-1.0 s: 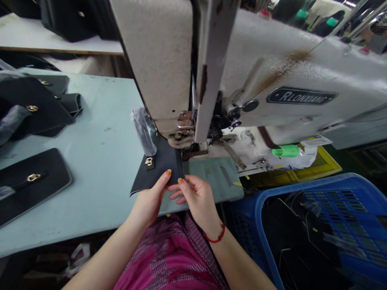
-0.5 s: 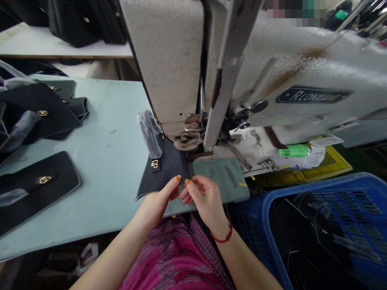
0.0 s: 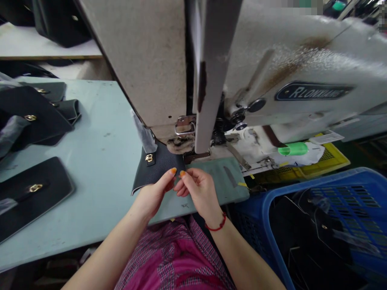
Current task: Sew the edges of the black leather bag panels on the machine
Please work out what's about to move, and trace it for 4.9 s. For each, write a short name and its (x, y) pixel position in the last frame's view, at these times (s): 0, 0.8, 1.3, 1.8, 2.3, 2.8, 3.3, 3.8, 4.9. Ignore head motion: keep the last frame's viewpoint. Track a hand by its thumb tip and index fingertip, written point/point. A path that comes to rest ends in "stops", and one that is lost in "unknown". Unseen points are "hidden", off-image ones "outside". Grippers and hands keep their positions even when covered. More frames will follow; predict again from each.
black leather bag panel with wrapped handle: (158, 164) (147, 152) (142, 155) (141, 181) (143, 180) (136, 183) (140, 187) (139, 185) (123, 174)
left hand: (173, 171)/(174, 178) (172, 156)/(167, 163) (170, 157)/(173, 156) (185, 177)/(179, 169) (152, 188)/(152, 153) (168, 192)/(165, 155) (167, 181)/(164, 150) (166, 177)/(162, 155) (164, 149)/(154, 155)
right hand: (181, 172)/(180, 182) (172, 201)/(169, 204) (174, 202)/(172, 205) (186, 187)/(178, 190) (172, 162)/(182, 179) (179, 163)/(189, 177) (185, 178)/(191, 192) (186, 187)/(185, 203) (179, 158)/(175, 173)

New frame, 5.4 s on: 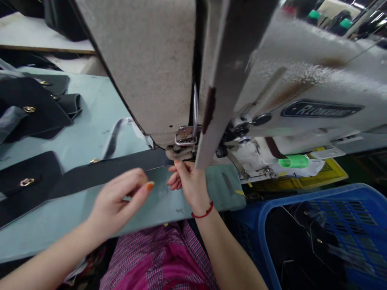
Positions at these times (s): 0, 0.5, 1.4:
right hand: (176, 158)/(169, 172) (176, 182)/(167, 194) (166, 205)/(167, 217)

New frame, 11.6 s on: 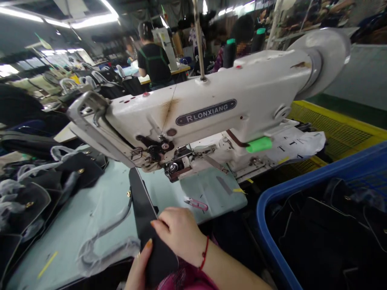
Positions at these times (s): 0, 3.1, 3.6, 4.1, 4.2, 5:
black leather bag panel with wrapped handle: (148, 230) outside (188, 267) (181, 253) (162, 262) (162, 248)
left hand: (158, 244)/(157, 231) outside unknown
right hand: (153, 223)/(164, 232) (70, 271)/(91, 284) (134, 236)/(134, 244) unknown

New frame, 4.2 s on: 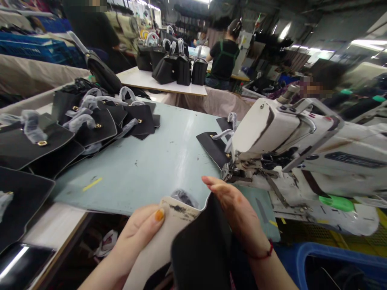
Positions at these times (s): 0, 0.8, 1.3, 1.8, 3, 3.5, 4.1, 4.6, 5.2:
black leather bag panel with wrapped handle: (184, 246) (181, 228) (177, 218) (174, 219) (171, 224) (144, 185) (184, 196) (213, 161) (214, 165)
left hand: (163, 209)/(171, 228) (153, 217)/(154, 216) (156, 222)/(159, 222) (162, 220)/(167, 220) (160, 216)/(167, 219) (160, 226)/(174, 212) (185, 212)/(189, 215) (217, 167)/(215, 167) (217, 166)/(215, 168)
right hand: (232, 201)/(206, 199) (194, 212)/(187, 206) (182, 210)/(175, 207) (176, 205)/(166, 204) (168, 209)/(163, 214) (195, 203)/(180, 202) (204, 214)/(201, 227) (227, 176)/(220, 187) (229, 175)/(219, 184)

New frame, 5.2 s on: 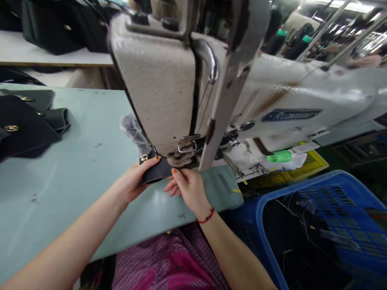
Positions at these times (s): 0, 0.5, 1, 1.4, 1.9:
black leather bag panel with wrapped handle: (155, 160) (155, 159) (150, 154) (147, 154) (140, 153)
left hand: (160, 160)/(163, 161) (164, 168)/(163, 164) (162, 164)/(161, 162) (161, 164)/(159, 163) (164, 171)/(159, 170)
right hand: (174, 167)/(168, 181) (171, 172)/(169, 187) (170, 166)/(163, 180) (170, 167)/(160, 182) (173, 168)/(169, 184)

